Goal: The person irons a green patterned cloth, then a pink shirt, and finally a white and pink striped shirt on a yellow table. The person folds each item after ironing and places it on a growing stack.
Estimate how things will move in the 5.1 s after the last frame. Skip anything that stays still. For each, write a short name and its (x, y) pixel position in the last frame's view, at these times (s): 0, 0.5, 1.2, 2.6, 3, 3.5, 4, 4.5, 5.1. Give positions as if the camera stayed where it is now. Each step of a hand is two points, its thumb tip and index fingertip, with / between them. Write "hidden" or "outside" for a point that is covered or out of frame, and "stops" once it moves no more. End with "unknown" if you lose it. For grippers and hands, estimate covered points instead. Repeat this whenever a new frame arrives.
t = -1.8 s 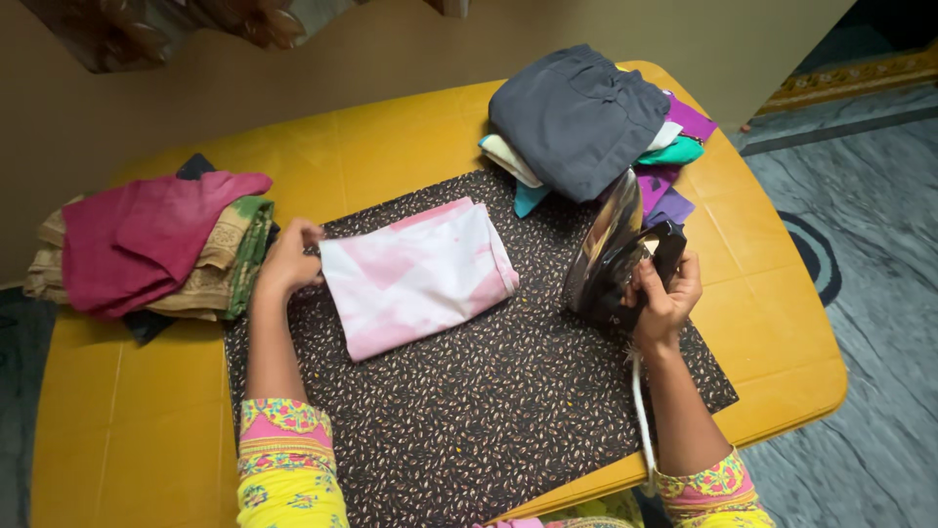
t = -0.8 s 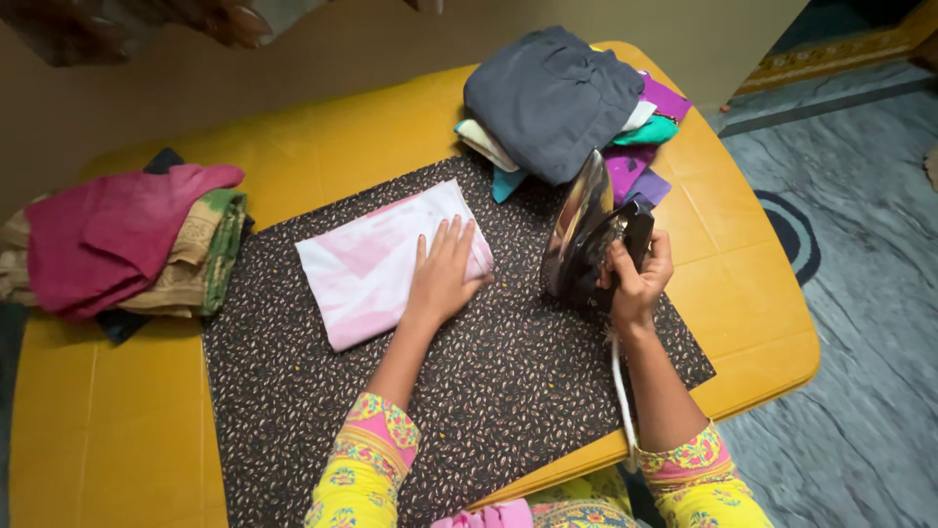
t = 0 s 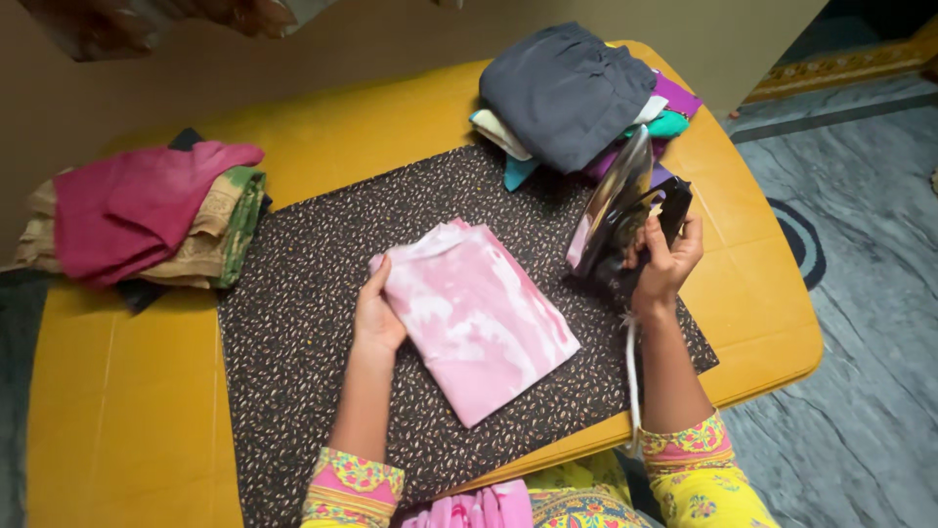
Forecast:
folded pink and white garment: (476, 315) (432, 322) stops
black electric iron: (627, 217) (483, 356) (427, 308) (505, 293) (553, 337) (424, 324) (421, 320) (501, 367) (460, 251)
left hand: (384, 255)/(396, 245) (380, 271)/(380, 270) (368, 267)/(372, 268) (462, 306)/(420, 254) (396, 272)/(398, 259) (368, 262)/(369, 267) (367, 259)/(367, 267) (367, 261)/(366, 264) (417, 286)/(375, 274)
right hand: (650, 216)/(660, 220) (494, 335)/(494, 304) (420, 284)/(433, 265) (501, 256)/(519, 242) (545, 304)/(560, 282) (414, 305)/(430, 284) (409, 296)/(430, 285) (492, 337)/(514, 327) (449, 217)/(470, 211)

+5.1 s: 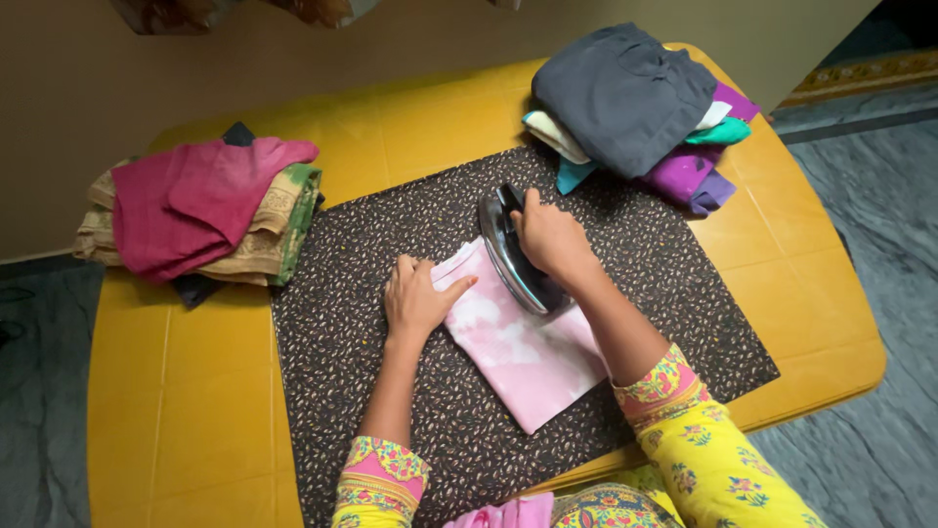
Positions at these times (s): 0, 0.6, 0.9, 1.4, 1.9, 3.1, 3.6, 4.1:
folded pink and white garment: (525, 330) (520, 301) (516, 216) (524, 300) stops
black electric iron: (522, 249) (662, 354) (711, 331) (629, 332) (484, 305) (529, 258) (555, 252) (643, 303)
left hand: (474, 283)/(430, 269) (482, 229)/(476, 224) (546, 290)/(545, 264) (589, 442)/(582, 382) (578, 426)/(585, 387) (545, 318)/(476, 240) (545, 317)/(476, 242) (512, 280)/(475, 233)
right hand: (514, 214)/(534, 208) (670, 321)/(686, 308) (734, 314)/(750, 301) (632, 311)/(636, 285) (460, 283)/(475, 268) (517, 226)/(533, 215) (546, 214)/(563, 205) (635, 264)/(656, 256)

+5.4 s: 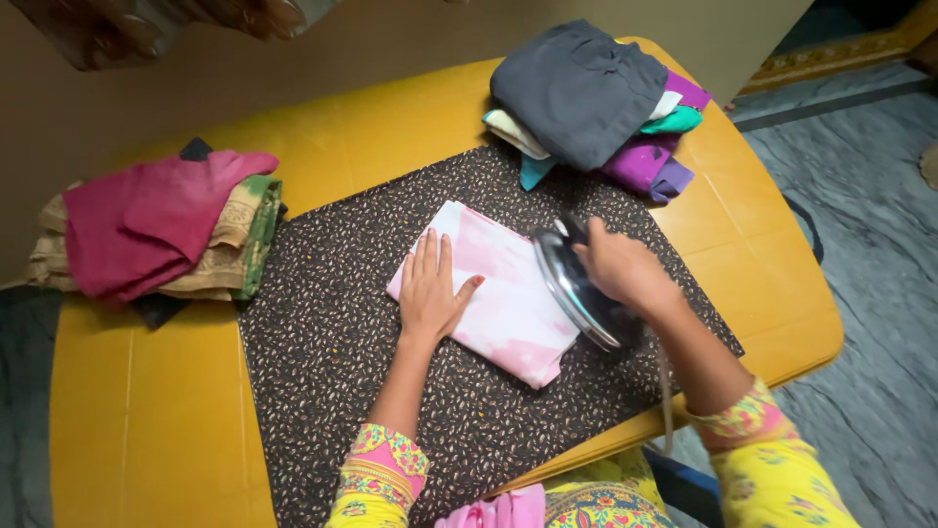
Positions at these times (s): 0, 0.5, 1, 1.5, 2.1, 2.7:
folded pink and white garment: (491, 293) (491, 293) (491, 293) (502, 294) (473, 255) (145, 234)
black electric iron: (586, 282) (734, 222) (727, 218) (733, 235) stops
left hand: (482, 277)/(441, 235) (479, 278)/(444, 237) (480, 278)/(446, 238) (452, 249)/(418, 238) (437, 191)/(408, 174) (141, 259)/(55, 281)
right hand: (577, 247)/(598, 237) (749, 225)/(774, 212) (743, 234)/(755, 226) (726, 247)/(751, 241) (722, 322)/(773, 318) (634, 313)/(656, 300)

